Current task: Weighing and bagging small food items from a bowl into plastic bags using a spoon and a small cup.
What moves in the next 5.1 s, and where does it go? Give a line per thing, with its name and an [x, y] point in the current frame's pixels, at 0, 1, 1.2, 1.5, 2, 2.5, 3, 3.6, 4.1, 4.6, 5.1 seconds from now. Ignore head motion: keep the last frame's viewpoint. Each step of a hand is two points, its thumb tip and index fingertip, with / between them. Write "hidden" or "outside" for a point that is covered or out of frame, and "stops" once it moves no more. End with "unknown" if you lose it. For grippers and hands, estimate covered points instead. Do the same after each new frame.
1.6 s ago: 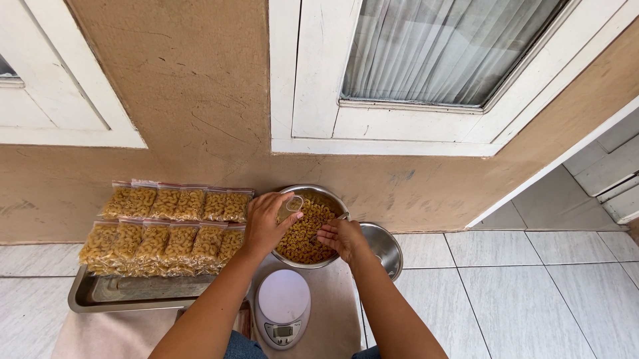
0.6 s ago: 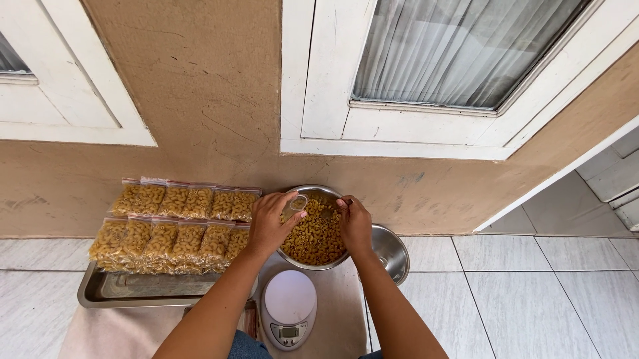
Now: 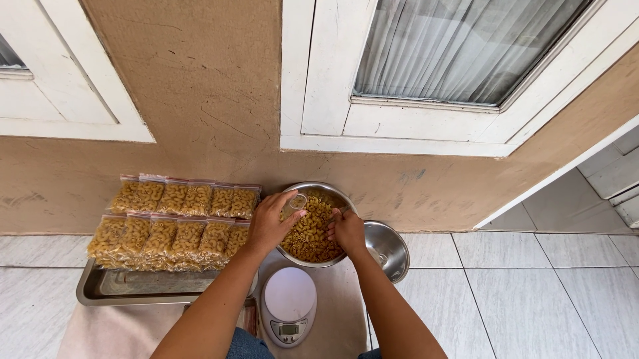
metal spoon: [334, 220] [356, 203] [354, 204] [353, 204] [354, 199] [330, 225] [335, 220] [350, 205] [346, 205] [332, 224] [328, 224]
small clear plastic zip bag: [293, 206] [298, 215] [303, 217] [304, 218] [300, 216] [291, 206] [291, 204] [300, 216] [300, 218] [291, 206] [291, 205]
left hand: [302, 212]/[295, 192] [305, 220]/[301, 198] [311, 226]/[307, 203] [313, 228]/[308, 204] [309, 223]/[305, 202] [301, 211]/[293, 192] [300, 210]/[293, 191] [308, 223]/[304, 201] [309, 227]/[305, 204] [301, 212]/[293, 193] [302, 212]/[294, 192]
right hand: [335, 208]/[329, 225] [383, 194]/[367, 200] [375, 193]/[361, 202] [374, 194]/[360, 202] [376, 190]/[362, 198] [339, 214]/[329, 221] [355, 207]/[344, 214] [373, 193]/[359, 202] [367, 193]/[354, 202] [339, 213]/[332, 220] [344, 213]/[333, 220]

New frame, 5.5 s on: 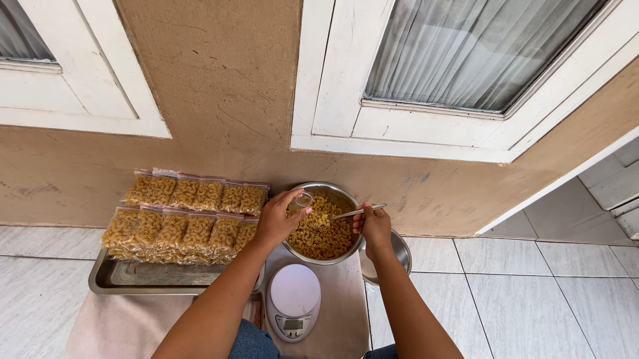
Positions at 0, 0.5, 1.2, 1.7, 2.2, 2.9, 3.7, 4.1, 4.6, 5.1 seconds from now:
metal spoon: [348, 214] [358, 206] [356, 206] [356, 204] [354, 202] [336, 226] [344, 214] [356, 204] [355, 205] [351, 203]
small clear plastic zip bag: [299, 204] [305, 214] [306, 215] [306, 215] [307, 215] [296, 203] [295, 204] [303, 213] stops
left hand: [308, 210]/[302, 191] [313, 222]/[310, 200] [315, 225]/[312, 200] [315, 225]/[311, 202] [315, 224]/[311, 201] [307, 206]/[300, 192] [307, 210]/[298, 192] [314, 221]/[308, 201] stops
right hand: [370, 203]/[358, 210] [380, 196]/[366, 203] [380, 196]/[367, 203] [379, 194]/[365, 201] [373, 191]/[360, 199] [345, 216]/[338, 223] [368, 204]/[356, 210] [381, 196]/[366, 203] [378, 196]/[364, 202] [370, 192]/[356, 201]

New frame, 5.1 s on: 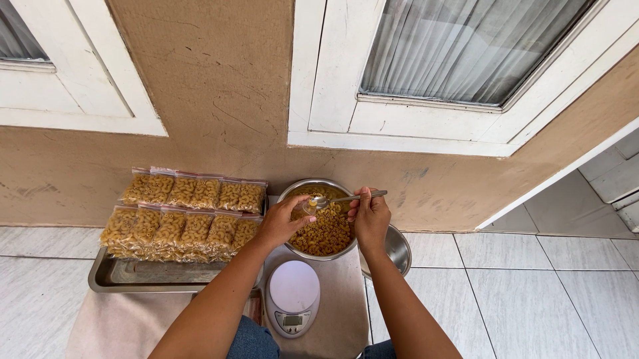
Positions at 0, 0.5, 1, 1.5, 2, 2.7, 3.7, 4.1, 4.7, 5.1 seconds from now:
metal spoon: [348, 198] [342, 216] [331, 221] [345, 209] [352, 199] [350, 199] [335, 220] [328, 220] [351, 206] [352, 201]
small clear plastic zip bag: [304, 209] [296, 202] [286, 196] [292, 201] [302, 211] [303, 211] [290, 200] [286, 198] [295, 204] [301, 210]
left hand: [313, 218]/[308, 198] [306, 204]/[301, 190] [297, 196]/[290, 183] [304, 205]/[297, 189] [313, 220]/[308, 199] [312, 220]/[308, 200] [300, 199]/[295, 188] [299, 198]/[291, 185] [306, 208]/[299, 190] [310, 218]/[305, 199]
right hand: [367, 188]/[354, 197] [353, 204]/[347, 213] [346, 210]/[335, 217] [367, 199]/[355, 205] [373, 190]/[360, 197] [369, 188]/[357, 197] [339, 211]/[331, 218] [343, 210]/[332, 217] [374, 196]/[361, 202] [373, 190]/[359, 198]

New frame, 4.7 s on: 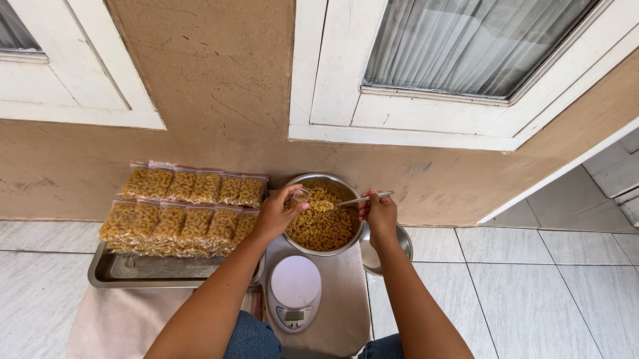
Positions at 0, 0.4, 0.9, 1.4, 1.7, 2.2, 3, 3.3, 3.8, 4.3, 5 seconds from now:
metal spoon: [352, 201] [354, 196] [354, 194] [357, 189] [336, 217] [332, 217] [352, 200] [352, 200] [352, 195] [341, 196] [338, 216]
small clear plastic zip bag: [297, 199] [302, 206] [303, 207] [305, 203] [295, 197] [291, 194] [305, 208] [305, 208] [304, 207] [305, 208] [298, 224]
left hand: [308, 203]/[300, 185] [311, 214]/[306, 194] [312, 215]/[307, 196] [313, 210]/[308, 193] [307, 197]/[302, 187] [301, 194]/[294, 181] [314, 216]/[310, 199] [313, 216]/[310, 199] [313, 215]/[309, 198] [314, 211]/[310, 197] [308, 228]/[306, 205]
right hand: [375, 191]/[362, 197] [375, 185]/[361, 193] [374, 184]/[360, 192] [376, 182]/[363, 189] [345, 206]/[336, 214] [351, 205]/[341, 211] [372, 189]/[359, 197] [372, 189]/[359, 197] [370, 185]/[358, 193] [354, 190]/[344, 195] [352, 211]/[341, 215]

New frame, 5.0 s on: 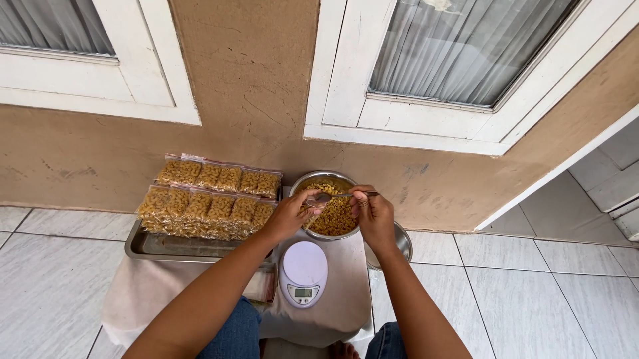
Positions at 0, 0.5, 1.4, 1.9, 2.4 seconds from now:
metal spoon: [345, 195] [367, 226] [343, 243] [369, 234] [366, 236]
small clear plastic zip bag: [310, 205] [307, 236] [319, 255] [308, 259] [316, 258]
left hand: [319, 209]/[318, 192] [314, 243]/[312, 225] [321, 268]/[319, 244] [296, 242]/[290, 226] [320, 273]/[315, 245]
right hand: [357, 190]/[348, 195] [380, 214]/[371, 224] [346, 233]/[346, 244] [380, 222]/[374, 232] [376, 223]/[370, 234]

